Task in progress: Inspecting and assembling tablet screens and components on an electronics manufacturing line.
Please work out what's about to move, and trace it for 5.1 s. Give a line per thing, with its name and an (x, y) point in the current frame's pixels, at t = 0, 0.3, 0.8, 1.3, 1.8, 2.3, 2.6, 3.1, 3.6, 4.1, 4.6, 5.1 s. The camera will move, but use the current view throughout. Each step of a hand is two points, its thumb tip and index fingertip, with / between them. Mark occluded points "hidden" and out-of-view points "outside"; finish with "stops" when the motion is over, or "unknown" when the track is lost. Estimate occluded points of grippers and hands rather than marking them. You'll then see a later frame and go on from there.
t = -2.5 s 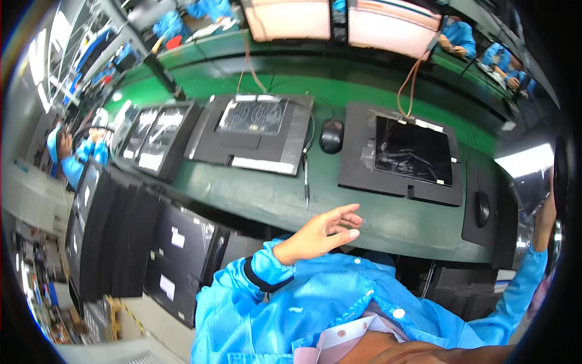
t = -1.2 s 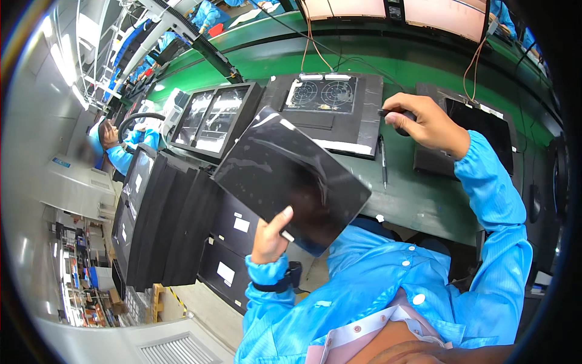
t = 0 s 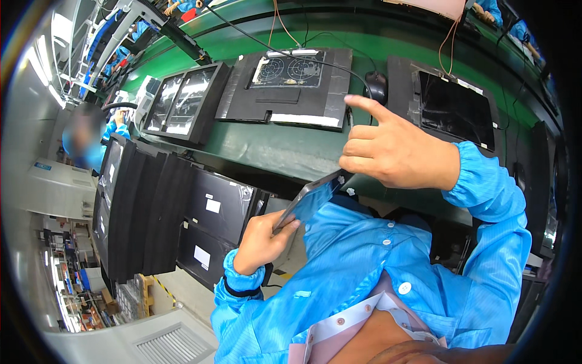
black tablet: (311, 198) (322, 198) (289, 83) stops
black pen: (350, 118) (350, 118) (350, 118) (350, 118) (350, 118) (342, 145) (213, 191) (213, 252) (253, 216) (368, 133) (370, 139) (370, 139)
cable with black plug: (346, 173) (343, 80) stops
left hand: (295, 225)/(293, 214) (299, 226)/(296, 211) (236, 110)/(216, 108) (279, 107)/(250, 93) (262, 111)/(241, 100) (249, 264)/(216, 251) (252, 266)/(221, 256) (252, 262)/(229, 260) (242, 271)/(222, 265) (313, 230)/(311, 221) (295, 201)/(293, 193) (304, 191)/(301, 186)
right hand: (361, 165)/(351, 161) (360, 185)/(343, 142) (339, 72)/(331, 75) (328, 76)/(327, 84) (340, 103)/(356, 98) (335, 162)/(340, 153) (208, 208)/(213, 205) (209, 260)/(208, 259) (240, 216)/(231, 209) (365, 156)/(373, 143) (375, 232)/(376, 225) (369, 228)/(368, 222)

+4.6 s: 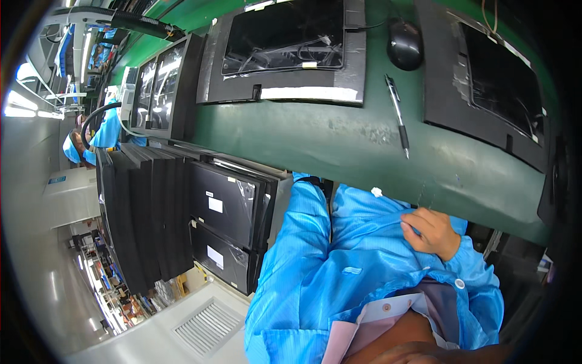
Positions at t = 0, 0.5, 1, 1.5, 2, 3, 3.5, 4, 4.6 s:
black tablet: (503, 82) (503, 82) (503, 82) (503, 82) (503, 82) (514, 89) (238, 159) (215, 198) (217, 223)
black foam sheet: hidden hidden (308, 211) (218, 298) (217, 231) (210, 253) stops
left hand: (313, 166)/(311, 158) (323, 154)/(318, 148) (304, 232)/(301, 227) (175, 307)/(155, 293) (263, 257)/(220, 238) (516, 141)/(519, 93) (230, 205)/(219, 182) (189, 218)/(183, 216) (420, 176)/(422, 173)
right hand: (403, 227)/(404, 220) (396, 220)/(396, 213) (354, 211)/(339, 183) (263, 248)/(251, 220) (251, 199)/(254, 171) (544, 119)/(544, 111) unknown

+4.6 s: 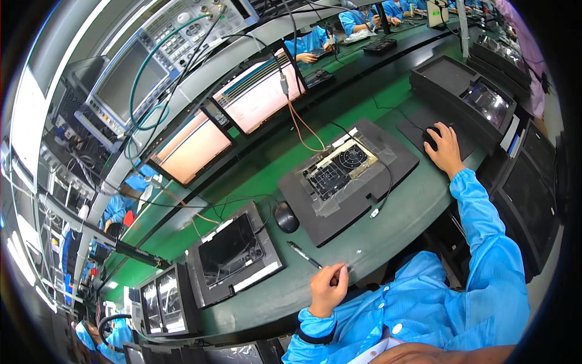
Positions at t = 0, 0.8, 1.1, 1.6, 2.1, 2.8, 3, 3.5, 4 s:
black tablet: (488, 102) (488, 102) (491, 94) (456, 92) (348, 254) (286, 265) (285, 266) (339, 197) (352, 169)
cable with white plug: (375, 212) (375, 212) (375, 212) (375, 212) (375, 212) (326, 245) (330, 245) (383, 156) (381, 136)
left hand: (345, 268)/(343, 265) (325, 269)/(325, 270) (317, 268)/(318, 270) (398, 262)/(379, 224) (344, 279)/(340, 265) (275, 298)/(277, 285) (276, 299)/(276, 284) (341, 206)/(350, 195) (368, 183)/(378, 184)
right hand: (428, 144)/(430, 130) (469, 119)/(463, 101) (465, 110)/(463, 101) (434, 35)/(436, 48) (323, 184)/(331, 182) (335, 249)/(332, 241) (338, 248)/(332, 240) (405, 188)/(382, 155) (399, 163)/(386, 137)

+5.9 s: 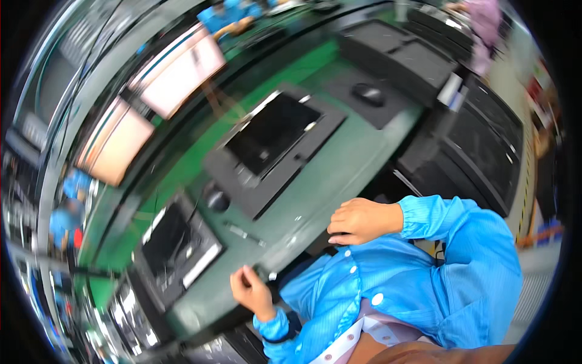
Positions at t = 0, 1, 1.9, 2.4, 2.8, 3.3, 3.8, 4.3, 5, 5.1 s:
black foam tray: (398, 56) (433, 11) hidden hidden hidden hidden hidden hidden hidden hidden
left hand: (246, 267)/(249, 271) (275, 242)/(274, 241) (264, 244)/(263, 244) (270, 234)/(267, 243) (263, 239)/(265, 251) (252, 245)/(259, 256) (248, 244)/(258, 254) (249, 243)/(256, 258) (245, 248)/(252, 261) (246, 253)/(253, 266)
right hand: (337, 238)/(337, 229) (496, 61)/(501, 49) (319, 4)/outside outside (346, 22)/(333, 0) (390, 100)/(388, 97) (393, 124)/(391, 122) (393, 130)/(392, 127) (391, 129)/(390, 126) (386, 128)/(385, 124)

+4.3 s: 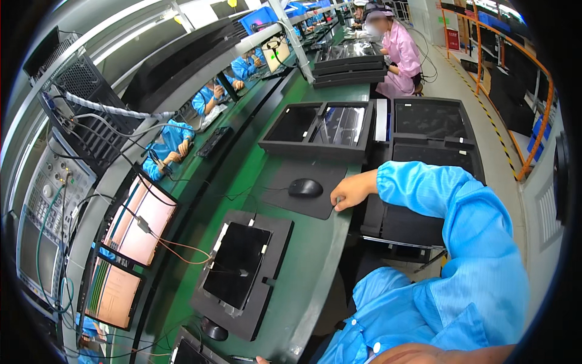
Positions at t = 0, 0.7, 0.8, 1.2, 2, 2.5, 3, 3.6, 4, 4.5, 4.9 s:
black tablet: (189, 355) (189, 355) (189, 355) (189, 355) (189, 355) (189, 355) outside hidden hidden hidden hidden
cable with black plug: hidden hidden hidden hidden (194, 357) (201, 344) (157, 353) (188, 349) (206, 345) stops
left hand: (256, 357)/outside (255, 362)/outside outside outside unknown
right hand: (337, 211)/(336, 206) (334, 211)/(334, 205) (330, 213)/(328, 207) (346, 202)/(344, 197) (212, 317)/(197, 310) (210, 344)/(206, 339) (166, 346)/(156, 333) (205, 331)/(187, 317) (214, 332)/(199, 318) (207, 333)/(198, 319) (301, 157)/(305, 148)

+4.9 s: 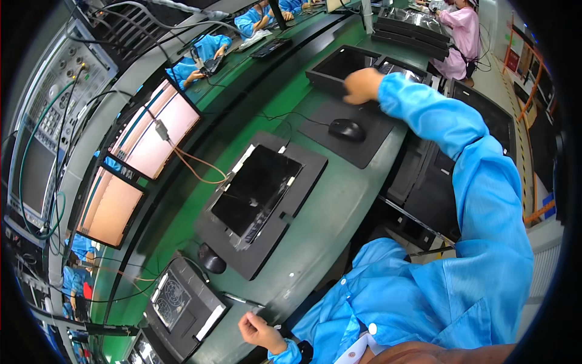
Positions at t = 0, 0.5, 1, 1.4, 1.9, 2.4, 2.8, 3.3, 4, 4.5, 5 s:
black tablet: (403, 73) (394, 77) (379, 82) (383, 47) (238, 337) (207, 350) (212, 345) (202, 331) (179, 305) stops
cable with black plug: (201, 278) (201, 278) (201, 278) (201, 278) (203, 278) (204, 290) (217, 318) (214, 296) hidden hidden hidden
left hand: (247, 314)/(253, 314) (238, 317)/(244, 318) (251, 308)/(254, 310) (314, 285)/(282, 272) (270, 345)/(259, 338) outside/(220, 363) outside/(220, 357) (208, 342)/(204, 333) (214, 321)/(195, 328) (193, 314)/(178, 328) (197, 324)/(183, 334)
right hand: (349, 101)/(355, 93) (365, 93)/(363, 82) (367, 73)/(373, 71) (365, 12)/(354, 4) (196, 280)/(202, 273) (212, 295)/(205, 290) (224, 321)/(216, 316) (214, 300)/(213, 294) (212, 296)/(189, 275) (215, 302)/(195, 289) (236, 300)/(231, 286)

